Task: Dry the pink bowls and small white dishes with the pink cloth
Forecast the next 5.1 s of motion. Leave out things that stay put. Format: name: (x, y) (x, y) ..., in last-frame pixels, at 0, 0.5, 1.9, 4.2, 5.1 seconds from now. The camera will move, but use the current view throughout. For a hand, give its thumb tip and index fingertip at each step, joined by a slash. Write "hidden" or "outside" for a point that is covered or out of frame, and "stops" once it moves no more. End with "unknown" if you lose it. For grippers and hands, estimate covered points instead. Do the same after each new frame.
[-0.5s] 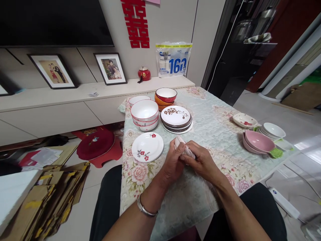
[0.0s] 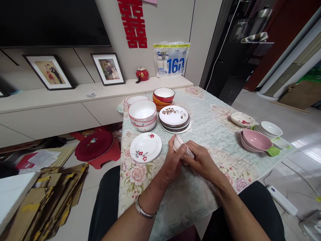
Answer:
pink square dish with cat print: (181, 145) (180, 145) (182, 146) (181, 146) (189, 147)
pink cloth: hidden (192, 167) hidden (187, 179) (195, 165)
left hand: (185, 144)/(179, 135) (181, 141)/(185, 140) (180, 140)/(185, 141) unknown
right hand: (181, 154)/(183, 155) (180, 156)/(179, 154) (178, 156)/(182, 157) (180, 153)/(180, 153) (202, 136)/(197, 134)

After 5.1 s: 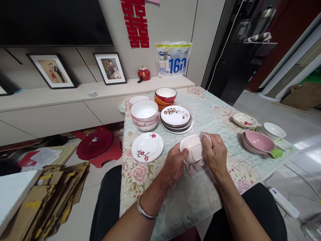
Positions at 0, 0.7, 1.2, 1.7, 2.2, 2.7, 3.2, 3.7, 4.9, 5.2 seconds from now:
pink square dish with cat print: (192, 147) (190, 153) (199, 150) (192, 155) (191, 153) (198, 151) (194, 156) (195, 152) (182, 146) (184, 147)
pink cloth: (197, 165) (194, 169) (206, 163) (199, 165) (195, 165) (207, 162) (204, 156) (204, 160) (187, 152) (193, 152)
left hand: (192, 148)/(194, 142) (201, 157)/(196, 158) (200, 159)/(195, 157) (201, 158)/(196, 162) (200, 157)/(197, 159) (199, 159)/(193, 157) (200, 159)/(198, 161) (196, 155)/(195, 155) (184, 143)/(185, 138) (185, 144)/(186, 138)
right hand: (205, 137)/(199, 134) (195, 144)/(190, 141) (206, 136)/(202, 138) (198, 147)/(194, 148) (197, 146)/(191, 143) (208, 136)/(203, 140) (202, 146)/(196, 145) (205, 138)/(199, 137) (192, 147)/(183, 138) (197, 144)/(188, 135)

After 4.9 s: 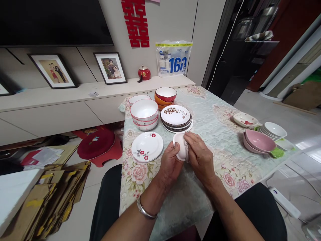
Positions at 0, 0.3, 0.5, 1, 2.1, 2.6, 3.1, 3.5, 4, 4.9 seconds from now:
pink square dish with cat print: (181, 145) (184, 147) (181, 146) (196, 154) (197, 151) (187, 151) (198, 151) (192, 152) (183, 144) (193, 145)
pink cloth: (187, 151) (192, 151) (186, 154) (204, 155) (206, 159) (208, 159) (209, 159) (200, 155) (188, 150) (202, 154)
left hand: (183, 142)/(185, 137) (184, 143)/(186, 138) (184, 143)/(185, 138) (198, 156)/(197, 158) (199, 156)/(195, 158) (196, 154)/(193, 156) (198, 156)/(194, 157) (198, 157)/(194, 160) (187, 145)/(188, 135) (194, 151)/(193, 148)
right hand: (192, 146)/(183, 137) (197, 144)/(188, 135) (192, 147)/(182, 139) (205, 139)/(198, 135) (208, 139)/(203, 134) (195, 148)/(187, 140) (208, 138)/(203, 135) (203, 142)/(196, 135) (193, 145)/(188, 132) (206, 135)/(200, 129)

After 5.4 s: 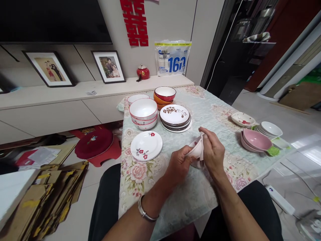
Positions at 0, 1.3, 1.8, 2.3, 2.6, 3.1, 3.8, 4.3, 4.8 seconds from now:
pink square dish with cat print: (196, 149) (186, 143) (190, 148) (189, 145) (191, 152) (189, 157) (188, 151) (182, 146) (181, 142)
pink cloth: (200, 156) (201, 154) (194, 148) (198, 154) (205, 143) (189, 144) (190, 158) (188, 161) (191, 157)
left hand: (198, 156)/(199, 157) (188, 150)/(183, 136) (199, 155)/(192, 137) (192, 151)/(187, 136) (186, 151)/(188, 142) (184, 148)/(188, 151) (184, 150)/(187, 146) (175, 142)/(176, 138) (174, 141)/(175, 136)
right hand: (204, 136)/(198, 130) (206, 136)/(201, 128) (197, 144)/(194, 141) (201, 145)/(197, 141) (208, 137)/(204, 132) (193, 147)/(187, 139) (198, 145)/(190, 141) (189, 143)/(187, 148) (195, 149)/(193, 143)

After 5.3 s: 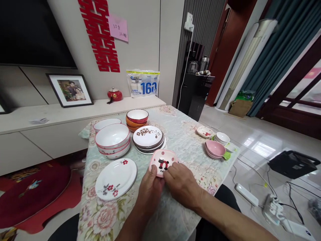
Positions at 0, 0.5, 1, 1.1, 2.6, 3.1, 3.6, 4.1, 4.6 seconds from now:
pink square dish with cat print: (164, 163) (205, 127) (202, 130) stops
small white plate with red flowers: (116, 178) (116, 178) (116, 178) (116, 178) (118, 178) (119, 178) (129, 173) (163, 176) (159, 169)
left hand: (157, 164)/(163, 158) (169, 172)/(166, 167) stops
right hand: (170, 173)/(169, 180) (208, 130)/(208, 131) (207, 132)/(207, 133) (206, 132)/(207, 133) (128, 172)/(131, 164) (132, 171)/(131, 162) (140, 163)/(139, 159) (168, 165)/(166, 161) (177, 179)/(171, 167)

